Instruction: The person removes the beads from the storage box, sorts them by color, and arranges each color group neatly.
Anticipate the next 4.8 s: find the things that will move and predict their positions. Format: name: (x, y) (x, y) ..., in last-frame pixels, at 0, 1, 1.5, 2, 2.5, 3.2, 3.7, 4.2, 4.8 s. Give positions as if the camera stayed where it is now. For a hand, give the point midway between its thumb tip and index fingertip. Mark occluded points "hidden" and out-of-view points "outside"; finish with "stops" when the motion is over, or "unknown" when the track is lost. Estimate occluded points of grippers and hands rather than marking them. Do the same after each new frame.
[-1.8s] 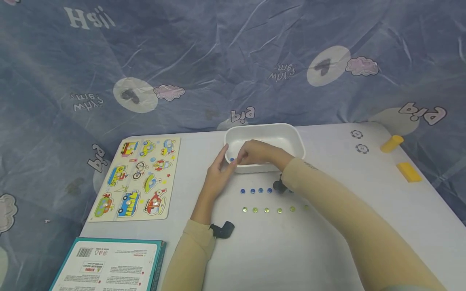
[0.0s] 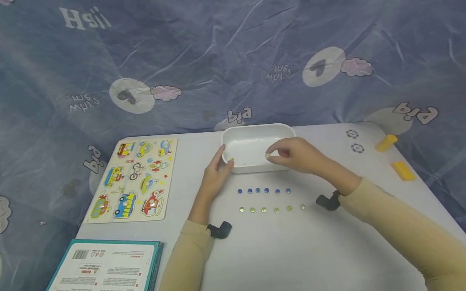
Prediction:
yellow glass bead: (267, 155) (311, 200) (315, 204) stops
right hand: (273, 158) (318, 201) (320, 205) (318, 191) (280, 152) (253, 164) (252, 167) (256, 164) (250, 156)

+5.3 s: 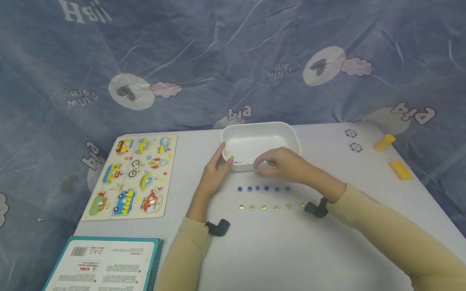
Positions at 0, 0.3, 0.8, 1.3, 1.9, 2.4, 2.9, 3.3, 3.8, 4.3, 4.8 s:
blue glass bead: (256, 169) (249, 187) (241, 193) stops
right hand: (260, 171) (254, 190) (245, 196) (244, 198) (245, 195) (253, 156) (253, 160) (250, 163) (246, 165) (248, 158) (249, 154)

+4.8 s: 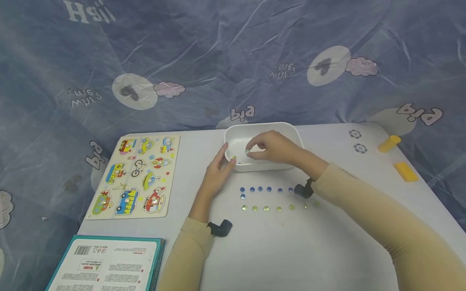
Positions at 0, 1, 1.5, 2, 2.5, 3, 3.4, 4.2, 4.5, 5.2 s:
yellow glass bead: (248, 152) (248, 225) stops
yellow glass bead: hidden hidden hidden hidden hidden hidden hidden (241, 152) (247, 155) (260, 213)
right hand: (252, 154) (253, 229) (252, 229) (253, 201) (258, 153) (254, 161) (252, 164) (246, 154) (252, 157) (266, 216)

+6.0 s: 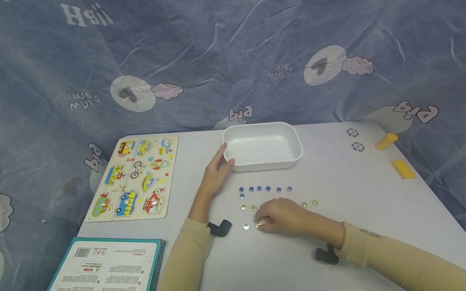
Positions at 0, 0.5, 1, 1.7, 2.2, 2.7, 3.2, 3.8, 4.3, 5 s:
yellow glass bead: hidden hidden hidden hidden hidden hidden (236, 152) (259, 168) (270, 209) (270, 224)
right hand: (263, 226) (258, 204) (257, 153) (248, 162) (241, 162) (237, 163) (242, 153) (263, 171) (276, 213) (275, 228)

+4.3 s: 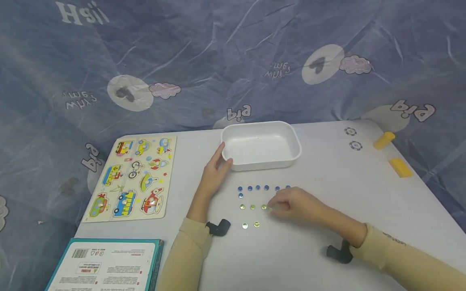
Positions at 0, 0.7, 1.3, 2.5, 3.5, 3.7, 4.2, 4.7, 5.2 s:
yellow glass bead: (269, 209) (269, 224) stops
blue glass bead: hidden hidden hidden hidden (241, 157) (241, 152) (249, 156) (252, 189) (251, 195)
right hand: (275, 212) (274, 227) (273, 201) (251, 161) (248, 158) (247, 154) (254, 158) (257, 191) (255, 197)

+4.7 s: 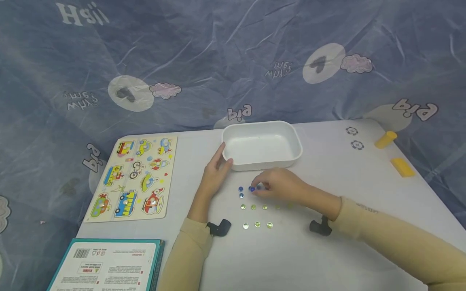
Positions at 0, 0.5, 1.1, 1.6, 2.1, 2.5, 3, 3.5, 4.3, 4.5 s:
yellow glass bead: hidden hidden hidden hidden hidden hidden hidden hidden (260, 166) (269, 190)
right hand: (258, 191) (255, 197) (255, 197) (257, 166) (253, 158) (248, 161) (245, 165) (245, 160) (265, 169) (276, 191)

